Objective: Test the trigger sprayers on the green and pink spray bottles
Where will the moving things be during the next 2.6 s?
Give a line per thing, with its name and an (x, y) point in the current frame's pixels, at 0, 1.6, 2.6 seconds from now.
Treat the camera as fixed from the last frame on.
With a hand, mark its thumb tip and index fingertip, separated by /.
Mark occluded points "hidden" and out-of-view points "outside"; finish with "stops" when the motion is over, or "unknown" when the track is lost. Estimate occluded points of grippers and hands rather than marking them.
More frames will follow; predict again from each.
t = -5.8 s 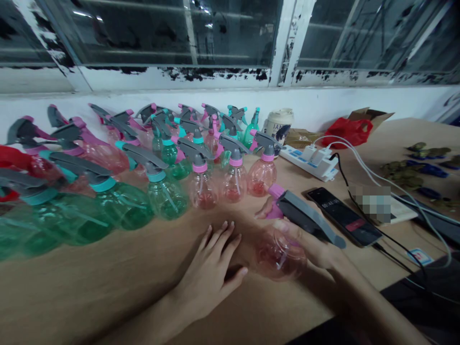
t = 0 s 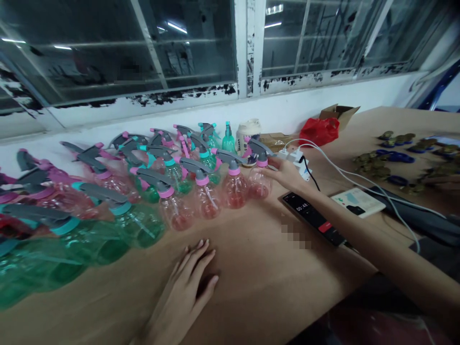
left hand: (211, 276)/(214, 253) outside unknown
right hand: (257, 169)/(257, 162) outside outside

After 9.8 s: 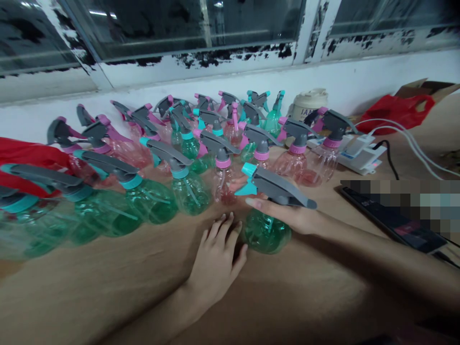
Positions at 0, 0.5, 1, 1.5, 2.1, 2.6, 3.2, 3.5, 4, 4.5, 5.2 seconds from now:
green spray bottle with grey trigger head: (267, 222) (267, 223) (267, 223) (267, 222) (267, 223) (268, 223) (263, 240) (235, 275) outside outside outside
green spray bottle with grey trigger head: (18, 236) (18, 236) (18, 236) (18, 236) (18, 236) (18, 236) (18, 236) (18, 236) (18, 236) (18, 236) outside
left hand: (241, 245)/(241, 226) (241, 244)/(241, 225) (241, 244)/(241, 225) (241, 245)/(241, 226) (240, 245)/(241, 227) (246, 250)/(243, 221) (255, 266)/(242, 222) (252, 298)/(224, 244) outside/(118, 314) outside outside
right hand: (247, 203)/(236, 191) (243, 209)/(240, 196) (244, 201)/(245, 196) (246, 201)/(240, 192) (245, 200)/(244, 195) (245, 206)/(243, 191) (237, 223)/(229, 195) (195, 274)/(190, 238) outside/(48, 313) outside outside

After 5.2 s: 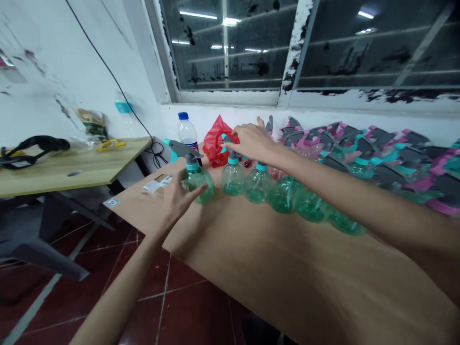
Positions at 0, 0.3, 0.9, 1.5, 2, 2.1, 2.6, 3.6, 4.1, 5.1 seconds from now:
green spray bottle with grey trigger head: (198, 181) (206, 171) (209, 172) (209, 165) stops
green spray bottle with grey trigger head: (234, 175) (233, 176) (233, 176) (263, 219) (368, 271) (390, 277) (443, 290) outside outside outside
left hand: (205, 185)/(191, 171) (212, 172)/(201, 159) (214, 176)/(203, 161) (218, 182)/(207, 170) (427, 324)/(385, 248) (456, 331)/(412, 254) outside outside (434, 315)/(443, 264) (430, 312)/(435, 264)
right hand: (224, 141)/(233, 141) (220, 142)/(233, 148) (223, 142)/(232, 149) (259, 180)/(278, 191) (434, 235)/outside outside outside outside unknown

